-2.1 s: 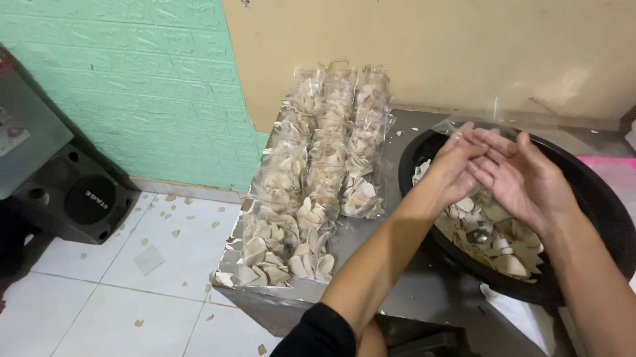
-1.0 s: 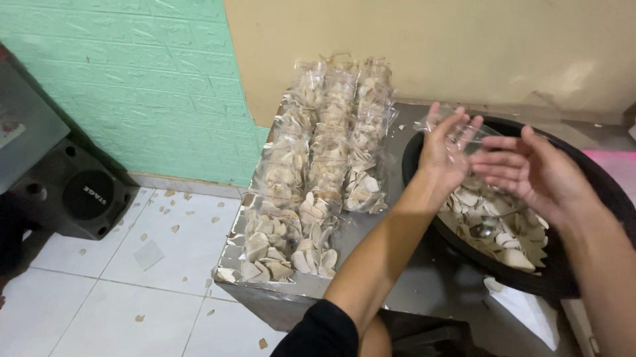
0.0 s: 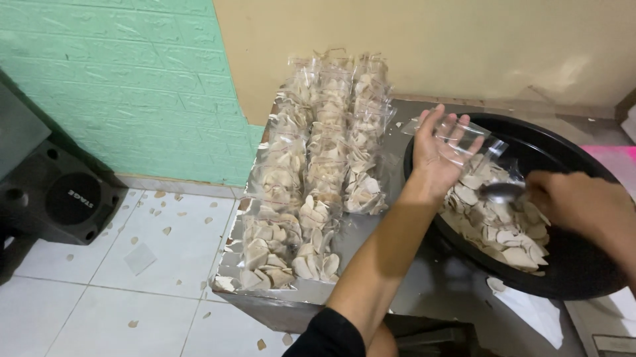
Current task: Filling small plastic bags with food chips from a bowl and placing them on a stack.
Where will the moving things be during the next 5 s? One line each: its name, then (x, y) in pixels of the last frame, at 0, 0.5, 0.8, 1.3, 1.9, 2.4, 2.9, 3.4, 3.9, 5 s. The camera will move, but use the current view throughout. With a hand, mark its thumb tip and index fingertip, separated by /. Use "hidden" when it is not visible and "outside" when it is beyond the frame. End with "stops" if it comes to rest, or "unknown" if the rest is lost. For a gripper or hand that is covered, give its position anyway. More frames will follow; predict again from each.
small clear plastic bag: (454, 138) (455, 139) (454, 138) (451, 137) (452, 137) (451, 138) (455, 141) (478, 161) (469, 152) (456, 140)
metal spoon: (512, 192) (497, 174) (497, 172) (493, 190) (502, 205) (523, 190) (539, 169) (519, 156) (509, 155) (490, 184)
left hand: (445, 108)/(429, 107) (445, 109)/(434, 110) (445, 109)/(434, 111) (445, 108)/(436, 110) (446, 108)/(436, 114) (441, 109)/(434, 114) (444, 114)/(436, 111) (443, 125)/(469, 135) (443, 125)/(468, 127) (440, 113)/(450, 116)
right hand: (529, 195)/(531, 190) (506, 183)/(494, 179) (514, 188)/(490, 175) (478, 186)/(505, 203) (465, 216)/(512, 226) (485, 184)/(525, 196) (504, 164)/(544, 206) (523, 148)/(547, 166) (549, 159)/(524, 150) (493, 183)/(496, 175)

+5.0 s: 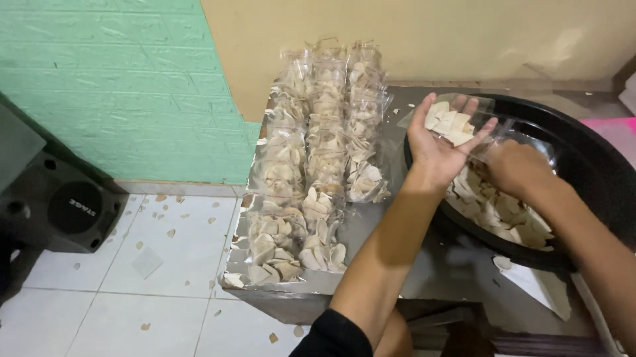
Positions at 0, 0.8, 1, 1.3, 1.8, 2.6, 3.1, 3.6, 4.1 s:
small clear plastic bag: (450, 123) (451, 123) (449, 123) (447, 124) (446, 126) (493, 143) (488, 129) (436, 116) (435, 120)
metal spoon: (487, 165) (486, 191) (485, 200) (490, 189) (548, 163) (544, 111) (510, 126) (484, 168) (471, 183)
left hand: (432, 97)/(443, 99) (433, 97)/(447, 98) (431, 98)/(448, 97) (430, 99)/(448, 99) (426, 103)/(439, 103) (444, 122)/(485, 121) (462, 107)/(500, 109) (408, 103)/(441, 87) (409, 105)/(441, 93)
right hand: (490, 164)/(493, 156) (484, 196)/(482, 203) (471, 217)/(487, 212) (463, 203)/(498, 216) (546, 153)/(555, 162) (582, 100)/(575, 94) (527, 132)/(512, 121) (505, 176)/(497, 166) (498, 190)/(492, 185)

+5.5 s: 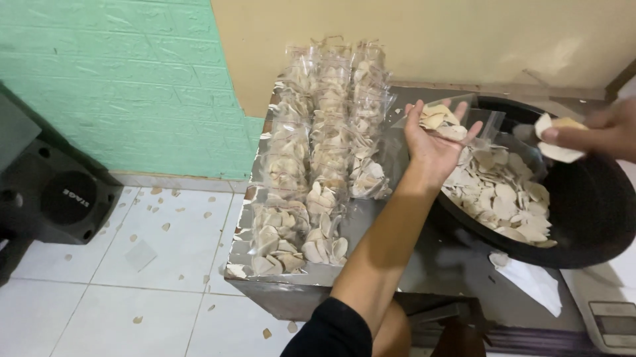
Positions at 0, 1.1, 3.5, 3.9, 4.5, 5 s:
small clear plastic bag: (443, 120) (460, 136) outside (599, 180) (599, 184) (606, 185)
metal spoon: (566, 137) (501, 182) (476, 183) stops
left hand: (422, 103)/(412, 101) (415, 134)/(464, 116) outside/(597, 161) (608, 205)/(578, 166) (607, 205)/(575, 168) (615, 213)/(571, 163)
right hand: (548, 130)/(588, 161) (536, 176)/(533, 163) outside outside (618, 235)/(612, 228) outside

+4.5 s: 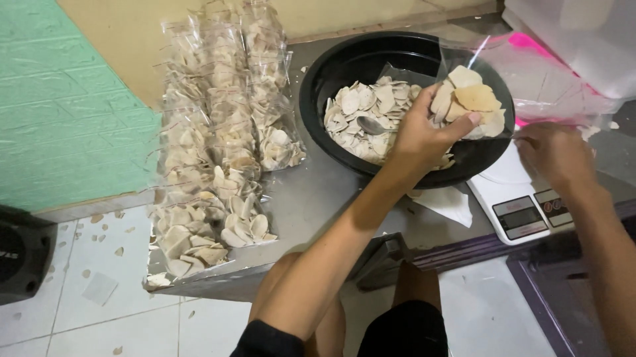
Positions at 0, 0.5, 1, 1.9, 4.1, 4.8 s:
small clear plastic bag: (472, 99) (478, 99) (503, 95) (523, 147) (325, 161) (301, 201)
left hand: (476, 118)/(455, 88) (482, 125)/(451, 84) (491, 128)/(462, 79) (467, 110)/(455, 85) (332, 209)/(336, 151) (301, 229)/(279, 186)
right hand: (521, 141)/(515, 136) (566, 91)/(546, 88) (543, 82)/(540, 89) (541, 128)/(536, 131) unknown

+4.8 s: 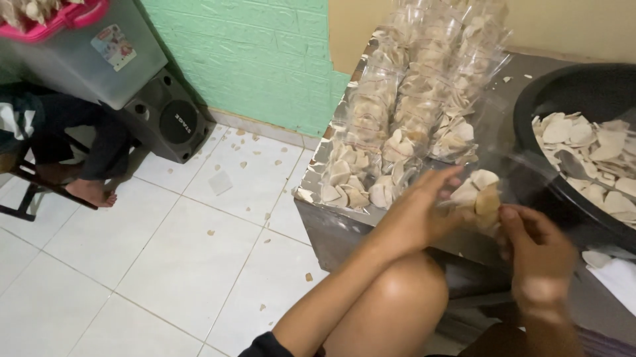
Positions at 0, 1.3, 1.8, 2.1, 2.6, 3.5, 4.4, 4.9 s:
small clear plastic bag: (479, 193) (466, 162) stops
left hand: (467, 218)/(464, 169) (516, 183)/(530, 176) outside outside outside outside outside outside
right hand: (507, 211)/(504, 208) outside outside outside outside outside outside outside

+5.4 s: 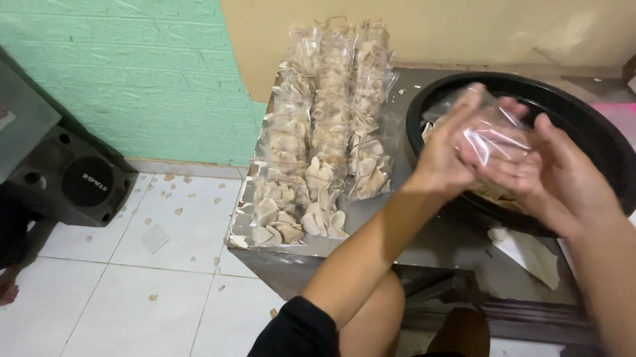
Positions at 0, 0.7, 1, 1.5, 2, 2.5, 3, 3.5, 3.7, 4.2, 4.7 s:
small clear plastic bag: (487, 129) (488, 74) (474, 90) (466, 93) (471, 99) (458, 122) (456, 120) (453, 128) (449, 126) (463, 132) (451, 117)
metal spoon: hidden (474, 168) (469, 160) (499, 153) (495, 189) (496, 188) (526, 164) (550, 144) (527, 137) (508, 121) (484, 170)
left hand: (475, 102)/(485, 80) (474, 32)/(438, 36) (459, 55)/(438, 54) (448, 58)/(430, 64) (451, 68)/(443, 77) (446, 90)/(451, 100) (443, 90)/(453, 99) (433, 94)/(415, 92) (436, 96)/(420, 94) (438, 104)/(457, 109) (426, 93)/(437, 96)
right hand: (542, 117)/(496, 123) (499, 184)/(489, 183) (487, 165)/(485, 168) (531, 162)/(521, 159) (474, 194)/(505, 193) (480, 199)/(517, 194) (497, 175)/(560, 188) (533, 145)/(598, 162) (508, 147)/(565, 168) (499, 120)/(548, 133) (502, 169)/(509, 167)

